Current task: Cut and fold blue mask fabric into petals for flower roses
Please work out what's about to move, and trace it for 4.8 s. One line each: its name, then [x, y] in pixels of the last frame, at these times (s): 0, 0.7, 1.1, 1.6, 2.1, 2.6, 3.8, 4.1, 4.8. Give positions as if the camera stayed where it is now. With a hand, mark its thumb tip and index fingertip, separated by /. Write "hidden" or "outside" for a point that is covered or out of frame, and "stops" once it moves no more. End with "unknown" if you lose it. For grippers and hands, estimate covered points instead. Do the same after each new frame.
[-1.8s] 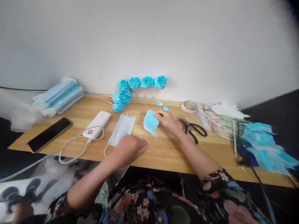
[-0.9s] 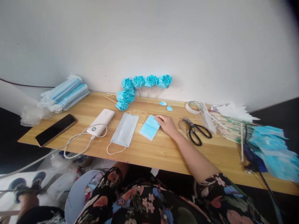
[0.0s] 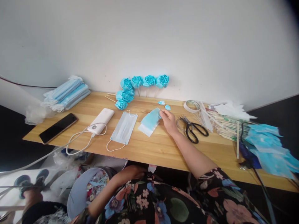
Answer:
blue mask fabric piece: [152, 119] [147, 111] [148, 112] [149, 111] [149, 111] [150, 111] hidden [161, 107] [190, 133]
right hand: [160, 111]/[157, 113] [152, 120]/[146, 121] [153, 120]/[146, 122] [152, 107]/[150, 108] [152, 107]/[150, 106] [151, 107]/[150, 105] [143, 114]/[140, 114] [123, 133]/[120, 130] [117, 181]/[111, 169]

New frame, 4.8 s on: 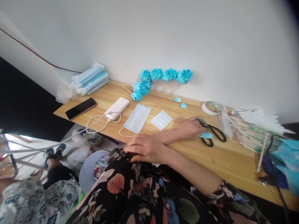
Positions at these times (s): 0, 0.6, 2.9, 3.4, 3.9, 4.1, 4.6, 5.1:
blue mask fabric piece: [206, 136] [207, 138] hidden [205, 137] [179, 100] [177, 100] [182, 102] [177, 103]
right hand: [130, 162]/[125, 151] [137, 154]/[135, 150] [149, 138]/[148, 137] [115, 178]/[107, 176] [208, 115]/[211, 104] [186, 106]/[194, 91] [181, 104]/[185, 93] [179, 108]/[181, 98]

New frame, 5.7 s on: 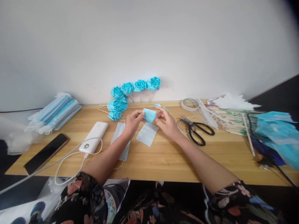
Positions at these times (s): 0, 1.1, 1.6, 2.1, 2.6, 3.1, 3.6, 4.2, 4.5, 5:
left hand: [147, 113]/[146, 114] [150, 115]/[149, 116] [114, 94]/[111, 87] [116, 94]/[116, 87] [110, 93]/[111, 86] [116, 96]/[118, 88] [105, 94]/[99, 85] [115, 117]/[110, 104] [118, 114]/[112, 101] [121, 111]/[113, 96]
right hand: [156, 119]/[154, 108] [155, 116]/[154, 117] [157, 114]/[157, 117] stops

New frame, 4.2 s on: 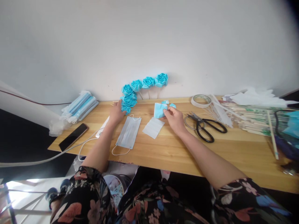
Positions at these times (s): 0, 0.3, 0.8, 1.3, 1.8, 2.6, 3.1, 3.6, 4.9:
left hand: [125, 111]/[121, 100] [128, 109]/[123, 98] [130, 105]/[123, 92] [163, 107]/[161, 108] [161, 111]/[156, 116] [157, 109]/[159, 110] [158, 110]/[159, 112] [156, 109]/[157, 110] [160, 112]/[160, 111]
right hand: [163, 110]/[165, 114] [163, 110]/[165, 115] [163, 110]/[164, 114] [164, 109]/[164, 114] [163, 110]/[165, 114] [158, 114]/[158, 106] [160, 114]/[159, 105] [158, 113]/[159, 103] [161, 111]/[164, 115]

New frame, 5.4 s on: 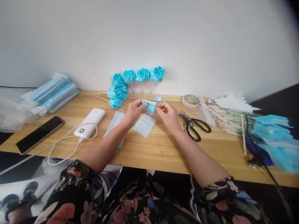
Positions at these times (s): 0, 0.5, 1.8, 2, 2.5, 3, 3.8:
blue mask fabric piece: [150, 107] [151, 106] [151, 108] [149, 105] [148, 104] [141, 100] [135, 96]
black-handled scissors: [192, 123] [192, 123] [192, 123] [192, 123] [192, 123] [193, 124] [162, 114]
left hand: [151, 103]/[148, 105] [152, 105]/[150, 107] [154, 108]/[152, 108] [152, 106]/[151, 104] [150, 104]/[149, 103] [144, 98]/[141, 99] [136, 96]/[136, 94]
right hand: [157, 108]/[157, 108] [154, 110]/[153, 109] [157, 106]/[156, 106] [152, 111]/[152, 103] [155, 112]/[151, 105] [196, 127]/[195, 120] [162, 109]/[151, 113]

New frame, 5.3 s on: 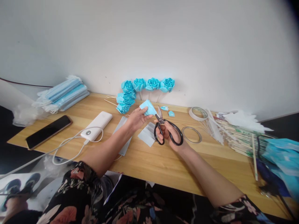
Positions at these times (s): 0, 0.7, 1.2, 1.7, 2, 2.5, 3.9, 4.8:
right hand: [164, 121]/[154, 121] [165, 121]/[156, 124] [163, 121]/[154, 123] [163, 120]/[154, 124] [167, 121]/[154, 125] [166, 121]/[154, 121] [163, 121]/[157, 115] [165, 123]/[154, 116]

